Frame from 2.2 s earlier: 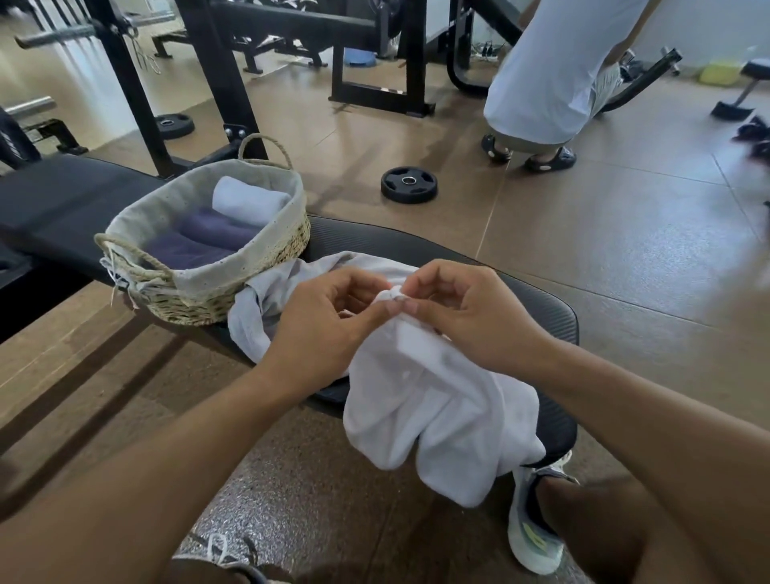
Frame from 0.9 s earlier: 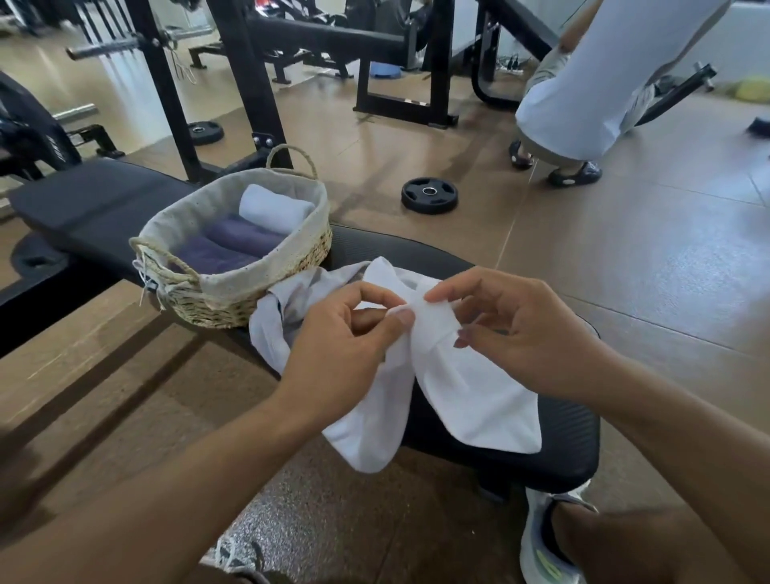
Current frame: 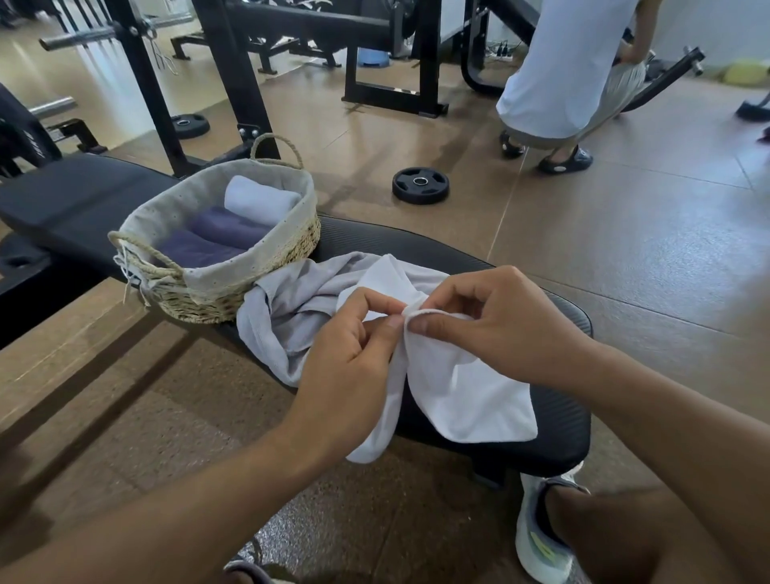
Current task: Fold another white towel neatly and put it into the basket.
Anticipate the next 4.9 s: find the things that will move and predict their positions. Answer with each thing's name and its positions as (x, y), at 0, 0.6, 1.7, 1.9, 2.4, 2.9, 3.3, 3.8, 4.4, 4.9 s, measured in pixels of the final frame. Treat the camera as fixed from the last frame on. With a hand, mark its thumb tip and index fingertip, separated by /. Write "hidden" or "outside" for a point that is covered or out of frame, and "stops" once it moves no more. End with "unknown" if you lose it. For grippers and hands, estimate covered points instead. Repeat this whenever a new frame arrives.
white towel: (427, 367) (430, 367) (357, 359) (356, 385) (383, 446) (430, 410) (431, 387) (399, 415) (403, 423) (405, 405)
left hand: (399, 307)/(412, 316) (411, 307)/(396, 314) (217, 237)/(204, 252) (204, 270)/(189, 280) (249, 384)/(267, 375) (315, 316)/(318, 326) (344, 281)/(346, 290) (410, 316)/(416, 325) (421, 343)/(411, 345) (358, 325)/(353, 328)
right hand: (407, 319)/(415, 324) (415, 314)/(424, 314) (473, 307)/(468, 323) (471, 369)/(501, 366) (503, 390)/(490, 347) (524, 309)/(546, 306) (494, 293)/(493, 286) (416, 342)/(422, 339) (408, 353)/(420, 339) (443, 364)/(485, 343)

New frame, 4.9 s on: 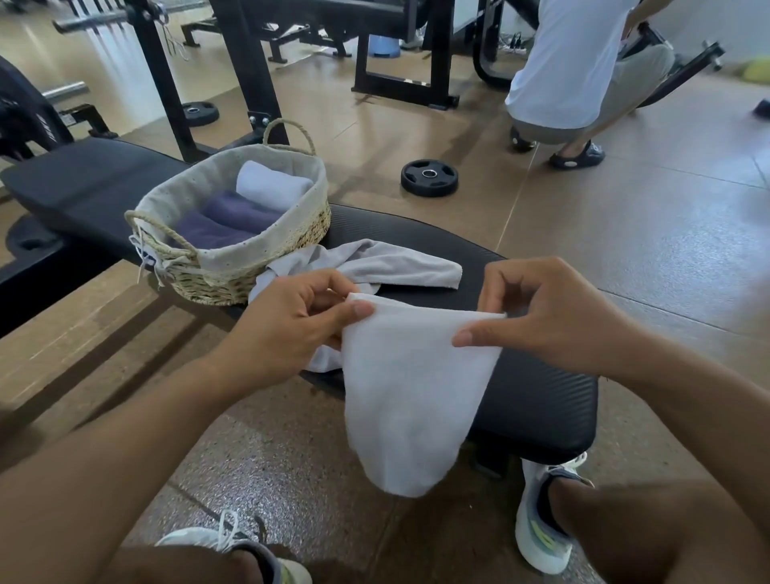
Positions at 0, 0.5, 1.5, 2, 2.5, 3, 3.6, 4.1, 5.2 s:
white towel: (415, 385) (365, 426) (409, 382) (424, 348) (404, 345) (402, 346) (399, 351) (401, 353) (435, 362)
left hand: (370, 306)/(364, 309) (376, 316)/(368, 330) (340, 329)/(341, 281) (311, 300)/(311, 279) (304, 286)/(304, 285) (309, 281)/(294, 291) (296, 311)/(293, 295) (292, 316)/(281, 308) (339, 307)/(332, 327)
right hand: (454, 345)/(495, 326) (412, 472)/(374, 416) (417, 399)/(437, 377) (531, 331)/(516, 322) (508, 314)/(518, 307) (497, 308)/(506, 308) (486, 302)/(493, 301) (487, 297)/(494, 295) (514, 291)/(525, 311)

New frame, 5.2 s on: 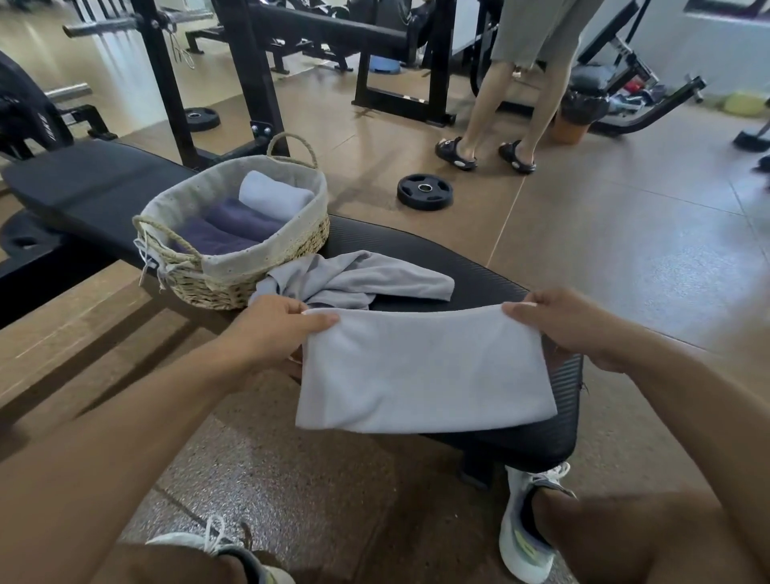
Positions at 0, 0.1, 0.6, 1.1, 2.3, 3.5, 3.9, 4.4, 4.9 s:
white towel: (427, 371) (427, 365) (392, 372) (392, 363) (441, 400) (451, 360) (454, 374) (455, 383) (450, 389)
left hand: (338, 315)/(329, 333) (341, 302)/(329, 318) (396, 296)/(387, 299) (418, 324)/(410, 285) (404, 362)/(411, 352) (430, 385)/(417, 358) (425, 347)/(405, 354) (427, 374)/(416, 360) (430, 365)/(421, 358)
right hand: (503, 305)/(513, 325) (496, 294)/(511, 311) (397, 294)/(422, 301) (418, 300)/(414, 295) (470, 382)/(454, 349) (476, 385)/(502, 362) (474, 364)/(486, 366) (480, 388)/(468, 360) (441, 380)/(422, 344)

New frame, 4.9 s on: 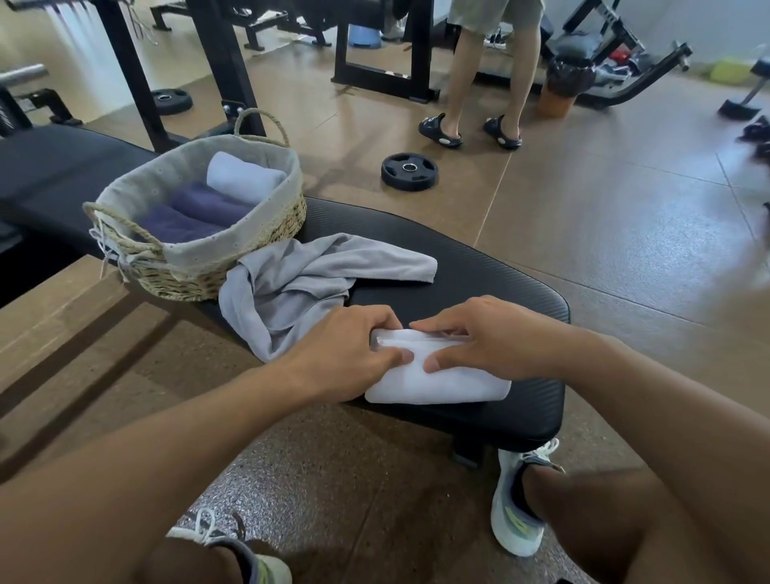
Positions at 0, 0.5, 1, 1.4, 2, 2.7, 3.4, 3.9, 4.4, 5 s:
white towel: (431, 373) (395, 365) (310, 307) (237, 248) (173, 208) (172, 224) (156, 202) (156, 202) (170, 211) (175, 210)
left hand: (411, 350)/(401, 342) (375, 338)/(375, 328) (293, 298)/(279, 263) (170, 235)/(110, 185) (158, 247)/(75, 189) (155, 251)/(71, 188) (188, 248)/(134, 194) (176, 254)/(105, 188) (154, 238)/(71, 181) (154, 235)/(74, 181)
right hand: (422, 364)/(403, 328) (397, 371)/(369, 318) (321, 316)/(312, 265) (253, 235)/(258, 203) (167, 186)/(206, 205) (181, 225)/(164, 200) (251, 202)/(242, 178) (173, 185)/(200, 158) (171, 216)/(202, 209) (153, 183)/(158, 187)

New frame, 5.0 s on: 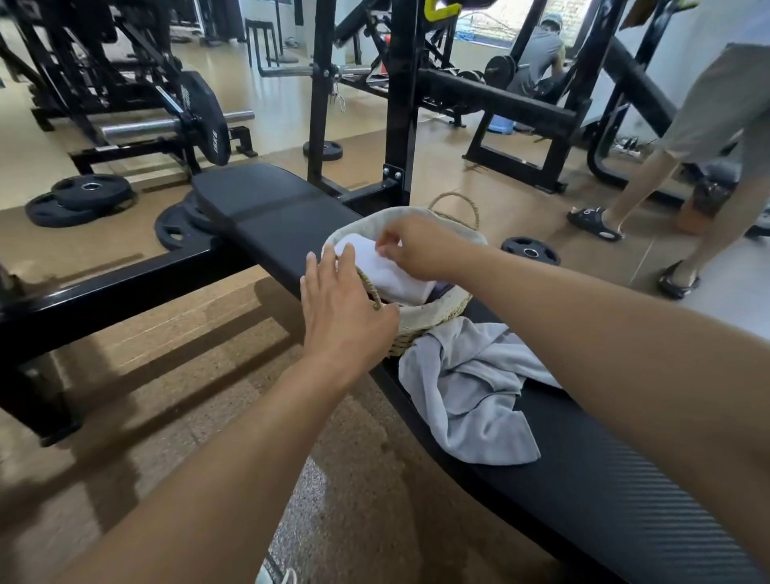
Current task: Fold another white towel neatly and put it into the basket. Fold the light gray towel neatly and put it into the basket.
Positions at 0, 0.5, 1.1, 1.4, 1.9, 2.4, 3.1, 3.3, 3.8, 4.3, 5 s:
white towel: (385, 271) (379, 268) (373, 257) (388, 265) (387, 267) (376, 262) stops
light gray towel: (469, 385) (469, 385) (469, 385) (469, 385) (469, 385) (485, 386) (588, 458) (572, 468) (582, 472) (576, 447) (589, 464)
left hand: (386, 299)/(340, 238) (383, 299)/(337, 240) (383, 302)/(341, 247) (385, 303)/(339, 243) (390, 304)/(342, 240) (436, 293)/(426, 257) (493, 419)/(492, 384) (482, 403)/(500, 385) (489, 382)/(482, 375) (489, 377)/(495, 384) (518, 363)/(530, 371)
right hand: (381, 247)/(378, 248) (390, 284)/(366, 244) (377, 277)/(373, 226) (376, 254)/(391, 218) (374, 247)/(403, 225) (490, 413)/(477, 366) (553, 514)/(558, 515) (567, 504)/(566, 478) (596, 490)/(631, 514) (669, 411)/(663, 428) (615, 469)/(607, 480)

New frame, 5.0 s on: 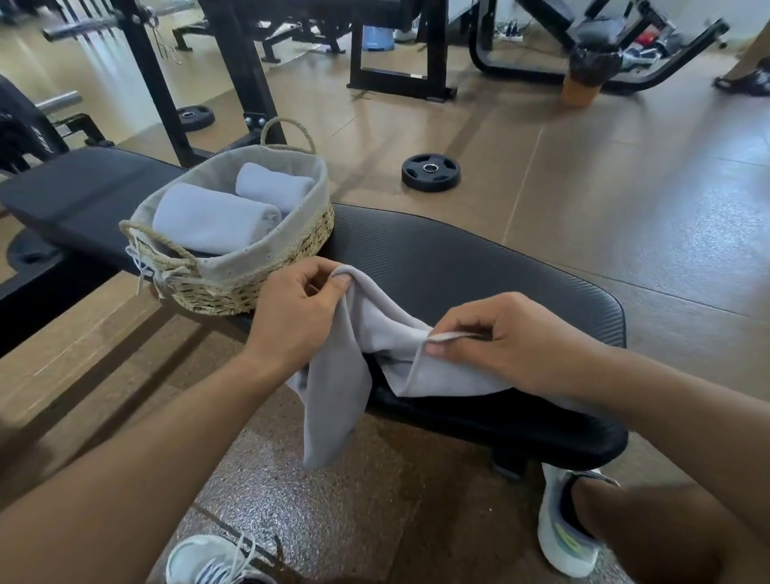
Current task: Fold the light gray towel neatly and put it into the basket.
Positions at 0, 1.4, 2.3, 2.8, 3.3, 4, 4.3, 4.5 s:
light gray towel: (385, 343) (463, 368) (492, 342) (454, 327) (450, 357) (436, 375) (412, 382) (412, 387)
left hand: (342, 273)/(354, 276) (366, 343)/(371, 346) (363, 317)/(340, 331) (303, 233)/(283, 240) (394, 328)/(397, 325) (399, 307)/(396, 311) (386, 304)/(381, 304) (384, 306)/(378, 305)
right hand: (427, 339)/(427, 351) (510, 264)/(522, 269) (575, 217)/(578, 234) (522, 223)/(529, 239) (479, 338)/(474, 315) (429, 284)/(438, 310) (423, 348)/(391, 288) (410, 377)/(382, 360)

